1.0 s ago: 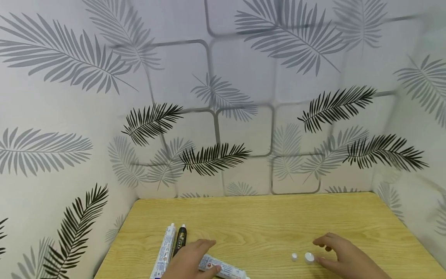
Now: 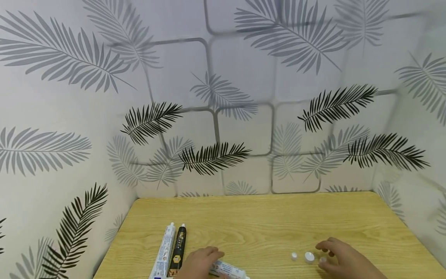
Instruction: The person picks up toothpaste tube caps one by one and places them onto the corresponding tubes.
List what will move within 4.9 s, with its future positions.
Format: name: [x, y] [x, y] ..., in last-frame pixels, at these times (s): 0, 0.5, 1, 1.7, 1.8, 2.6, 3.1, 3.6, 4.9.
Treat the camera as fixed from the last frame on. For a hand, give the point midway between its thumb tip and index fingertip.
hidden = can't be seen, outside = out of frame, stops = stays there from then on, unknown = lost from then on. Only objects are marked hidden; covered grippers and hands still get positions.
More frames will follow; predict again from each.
short white toothpaste tube: [223, 268] [224, 269] [224, 269] [225, 270] [226, 269] [225, 269] [226, 267] [231, 264] [242, 263]
small white cap: [323, 260] [323, 260] [324, 261] [322, 260] [321, 259] hidden hidden hidden [270, 260]
left hand: [227, 254] [229, 260] [230, 260] [230, 263] [231, 263] [229, 261] [232, 260] [235, 257] [246, 255]
right hand: [310, 246] [311, 249] [312, 252] [311, 252] [311, 252] [311, 250] [300, 248] [282, 244] [267, 246]

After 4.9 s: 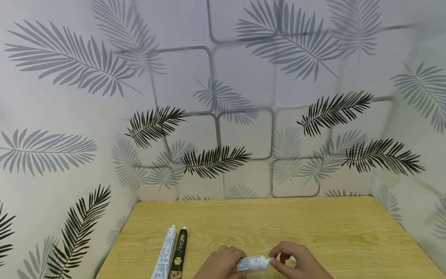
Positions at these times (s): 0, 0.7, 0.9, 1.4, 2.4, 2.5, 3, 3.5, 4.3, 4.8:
right hand: [267, 248] [262, 241] [262, 240] [261, 247] [265, 254] [265, 254] [265, 255] [265, 252] [267, 255] [264, 250]

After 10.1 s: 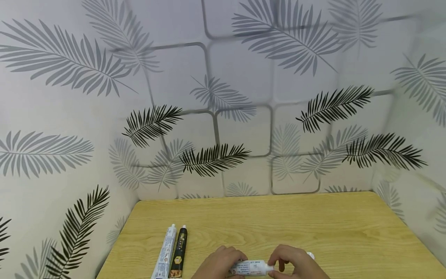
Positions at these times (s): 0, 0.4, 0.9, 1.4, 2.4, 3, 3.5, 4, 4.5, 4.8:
short white toothpaste tube: [240, 268] [240, 269] [241, 269] [241, 270] [242, 273] [246, 275] hidden hidden hidden [235, 275]
left hand: [246, 259] [246, 260] [247, 259] [248, 260] [249, 264] [249, 268] [250, 270] [250, 270] [245, 267] [241, 266]
right hand: [266, 257] [265, 257] [266, 256] [266, 258] [265, 254] [268, 253] [271, 253] [273, 252] [284, 243] [291, 240]

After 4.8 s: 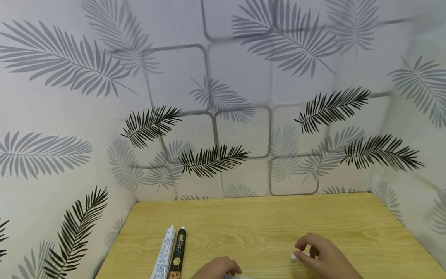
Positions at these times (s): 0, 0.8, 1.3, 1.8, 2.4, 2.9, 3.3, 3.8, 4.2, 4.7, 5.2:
short white toothpaste tube: [233, 277] [224, 276] [224, 276] [224, 276] [224, 276] [224, 276] [224, 276] [224, 276] [224, 276] [224, 276] hidden
black toothpaste tube: [178, 254] [178, 254] [178, 254] [185, 239] [183, 235] [188, 238] [190, 239] [194, 243] [199, 247] [211, 251] [227, 256]
large white cap: [309, 256] [309, 256] [309, 256] [308, 257] [309, 257] [308, 258] [308, 258] [307, 257] [300, 256] [285, 253] [270, 250]
left hand: [240, 267] [221, 257] [205, 240] [196, 234] [192, 238] [191, 237] [189, 237] [194, 243] [202, 243] [216, 242] [231, 245]
right hand: [290, 241] [298, 242] [299, 245] [296, 247] [299, 250] [298, 250] [298, 250] [297, 248] [291, 246] [279, 243] [266, 239]

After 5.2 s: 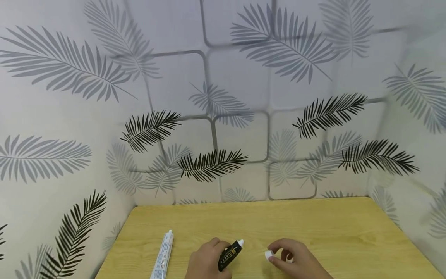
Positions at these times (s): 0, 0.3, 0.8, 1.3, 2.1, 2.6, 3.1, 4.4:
black toothpaste tube: [226, 259] [233, 263] [240, 267] [244, 269] [245, 270] [241, 268] stops
large white cap: [269, 254] [266, 251] [262, 254] [265, 260] [267, 262] [263, 259] [264, 261] [264, 263]
left hand: [230, 250] [237, 252] [244, 257] [253, 258] [255, 258] [246, 257] [249, 258] [249, 259]

